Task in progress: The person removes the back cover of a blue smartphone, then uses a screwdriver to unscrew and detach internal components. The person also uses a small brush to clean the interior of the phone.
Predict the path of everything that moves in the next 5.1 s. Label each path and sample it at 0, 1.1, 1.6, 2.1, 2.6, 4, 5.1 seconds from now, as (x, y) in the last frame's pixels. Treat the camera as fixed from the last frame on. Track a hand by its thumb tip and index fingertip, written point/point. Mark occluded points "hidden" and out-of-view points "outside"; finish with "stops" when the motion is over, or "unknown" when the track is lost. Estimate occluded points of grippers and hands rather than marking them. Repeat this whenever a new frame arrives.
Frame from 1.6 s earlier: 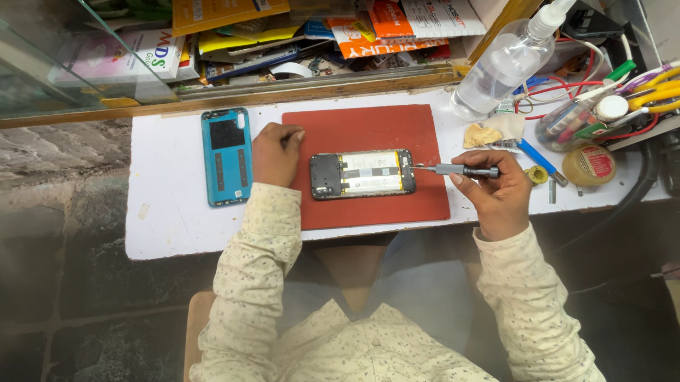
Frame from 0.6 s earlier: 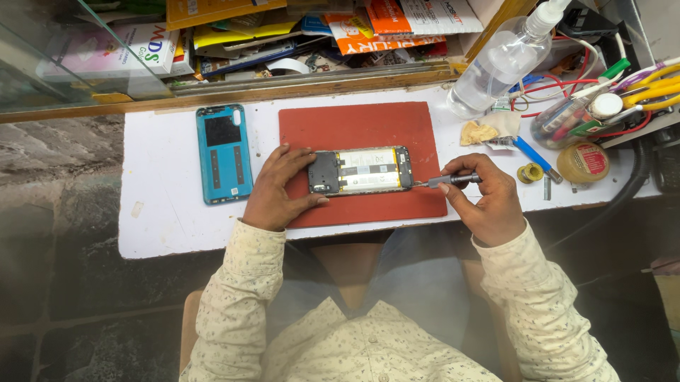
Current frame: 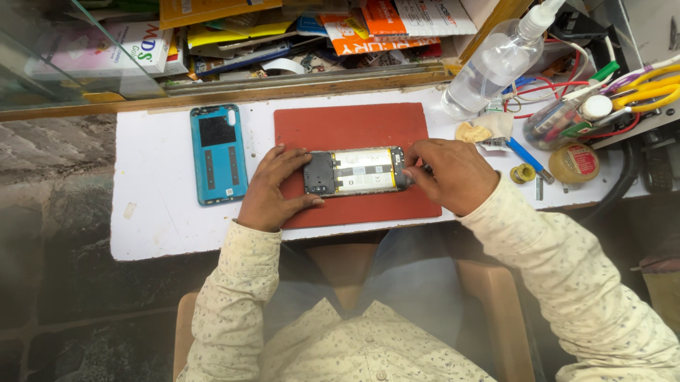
grey precision screwdriver: (421, 173) (420, 171) (416, 174) (424, 171) (428, 173) (461, 168) (435, 166)
left hand: (320, 208)/(308, 159) (321, 206)/(309, 157) (321, 207)/(310, 157) (322, 207)/(310, 158) (321, 205)/(310, 159) (302, 135)/(294, 132) (295, 160)/(290, 155)
right hand: (407, 173)/(412, 163) (411, 171)/(414, 159) (408, 176)/(404, 157) (413, 179)/(415, 158) (413, 184)/(426, 159) (450, 177)/(462, 162) (430, 171)/(437, 157)

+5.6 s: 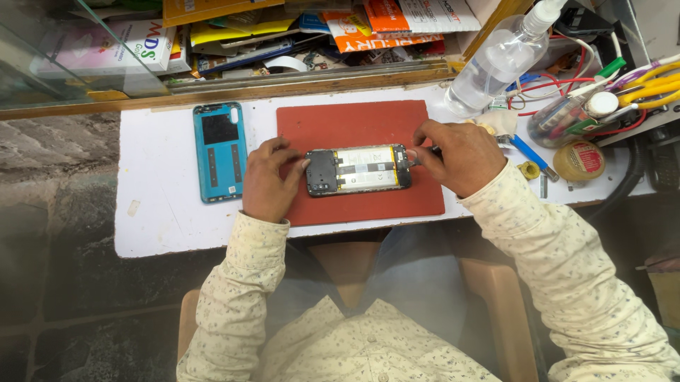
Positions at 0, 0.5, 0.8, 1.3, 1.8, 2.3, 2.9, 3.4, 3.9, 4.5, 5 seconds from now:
grey precision screwdriver: (424, 156) (425, 156) (425, 153) (419, 152) (419, 153) (422, 155) (433, 163) (451, 166) (435, 167) (450, 158) (440, 158)
left hand: (305, 164)/(298, 155) (310, 173)/(300, 159) (309, 173)/(304, 150) (307, 179)/(303, 154) (305, 184)/(302, 161) (305, 186)/(302, 163) (306, 185)/(302, 161) (366, 175)/(358, 157) (356, 159)/(351, 156) (299, 130)/(292, 126) (323, 197)/(308, 153)
right hand: (412, 152)/(421, 142) (419, 161)/(422, 145) (414, 154)/(417, 140) (412, 154)/(413, 135) (409, 162)/(413, 136) (409, 162)/(415, 136) (435, 170)/(431, 156) (444, 175)/(460, 157) (429, 178)/(445, 159) (442, 166)/(456, 145) (434, 164)/(444, 140)

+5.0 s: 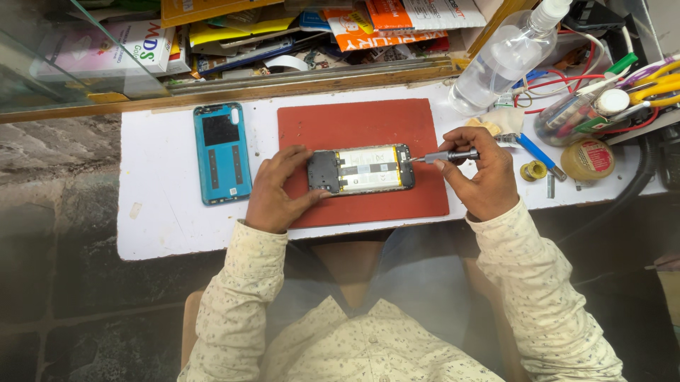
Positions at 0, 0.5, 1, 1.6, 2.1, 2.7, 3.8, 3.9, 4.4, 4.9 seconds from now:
grey precision screwdriver: (444, 157) (444, 176) (437, 164) (440, 174) (453, 174) (448, 160) (409, 148) (409, 150) (431, 148) (425, 158)
left hand: (325, 197)/(310, 153) (326, 207)/(314, 155) (326, 207)/(315, 155) (374, 198)/(366, 180) (338, 193)/(341, 199) (228, 173)/(236, 189) (325, 181)/(311, 159) stops
right hand: (438, 164)/(448, 139) (438, 182)/(443, 155) (434, 170)/(440, 145) (439, 181)/(454, 159) (446, 185)/(467, 166) (442, 165)/(454, 147) (398, 154)/(404, 141) (404, 157)/(404, 141) (418, 159)/(421, 142) (414, 162)/(422, 149)

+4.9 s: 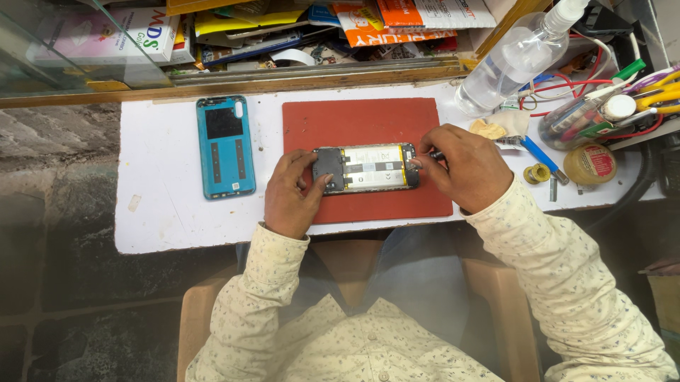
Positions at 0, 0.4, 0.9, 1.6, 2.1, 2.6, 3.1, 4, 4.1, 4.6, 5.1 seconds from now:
grey precision screwdriver: (429, 158) (418, 158) (423, 149) (422, 153) (420, 156) (425, 157) (443, 162) (451, 161) (455, 159) (441, 156) (419, 138)
left hand: (329, 178)/(316, 157) (328, 178)/(315, 156) (328, 178)/(315, 157) (327, 178)/(314, 157) (327, 178)/(315, 157) (327, 178)/(314, 156) (330, 174)/(317, 153) (308, 127)/(301, 127) (305, 126)/(298, 126) (303, 125)/(297, 120) (317, 154)/(307, 142)
right hand: (417, 161)/(426, 149) (422, 167)/(408, 154) (410, 152)/(413, 139) (413, 159)/(414, 137) (411, 164)/(418, 140) (421, 164)/(421, 148) (445, 171)/(443, 157) (444, 169)/(456, 154) (448, 166)/(459, 151) (438, 160)/(447, 144) (405, 140)/(419, 126)

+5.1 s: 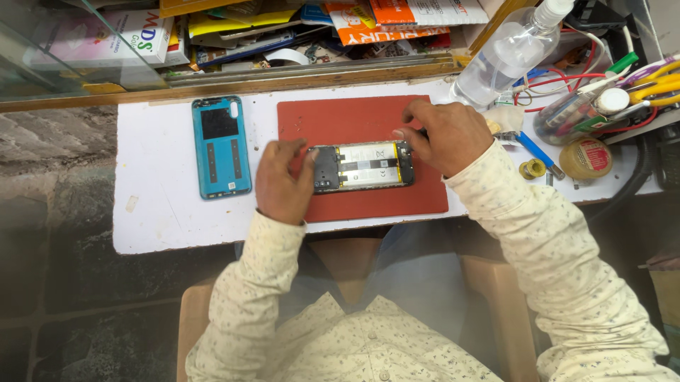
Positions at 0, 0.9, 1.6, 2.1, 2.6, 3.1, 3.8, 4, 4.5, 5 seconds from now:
grey precision screwdriver: (414, 136) (416, 139) (422, 138) (433, 147) (419, 158) (437, 140) (412, 128) stops
left hand: (313, 153)/(303, 142) (321, 169)/(309, 153) (322, 168)/(310, 153) (334, 168)/(323, 152) (363, 164)/(360, 162) (295, 135)/(290, 133) (326, 161)/(307, 143) (339, 182)/(318, 155) stops
right hand: (401, 137)/(414, 123) (405, 146)/(409, 123) (409, 145)/(420, 128) (437, 159)/(433, 145) (418, 171)/(430, 153) (430, 146)/(440, 128) (400, 129)/(412, 115) (402, 137)/(404, 120) (401, 132)/(406, 116) (401, 127)/(415, 108)

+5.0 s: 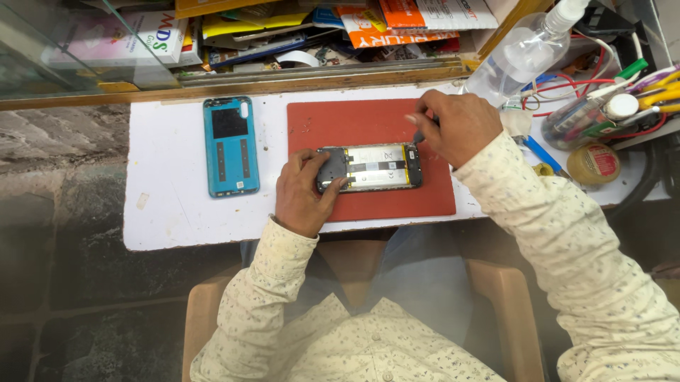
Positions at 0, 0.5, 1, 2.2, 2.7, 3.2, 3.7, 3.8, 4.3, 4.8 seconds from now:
grey precision screwdriver: (424, 132) (427, 133) (441, 145) (450, 138) (432, 131) (429, 124) (427, 127) (429, 125) (430, 125) (444, 131)
left hand: (343, 181)/(325, 157) (343, 182)/(325, 157) (350, 174)/(336, 151) (304, 134)/(299, 134) (325, 153)/(309, 138) (352, 192)/(331, 161) (353, 192)/(332, 161) (352, 192)/(332, 161) stops
right hand: (408, 129)/(422, 111) (413, 137)/(428, 116) (437, 155)/(443, 137) (445, 142)/(455, 128) (428, 134)/(433, 117) (420, 127)/(427, 108) (417, 129)/(422, 109) (416, 127)/(424, 107) (418, 130)/(429, 110) (441, 141)/(444, 125)

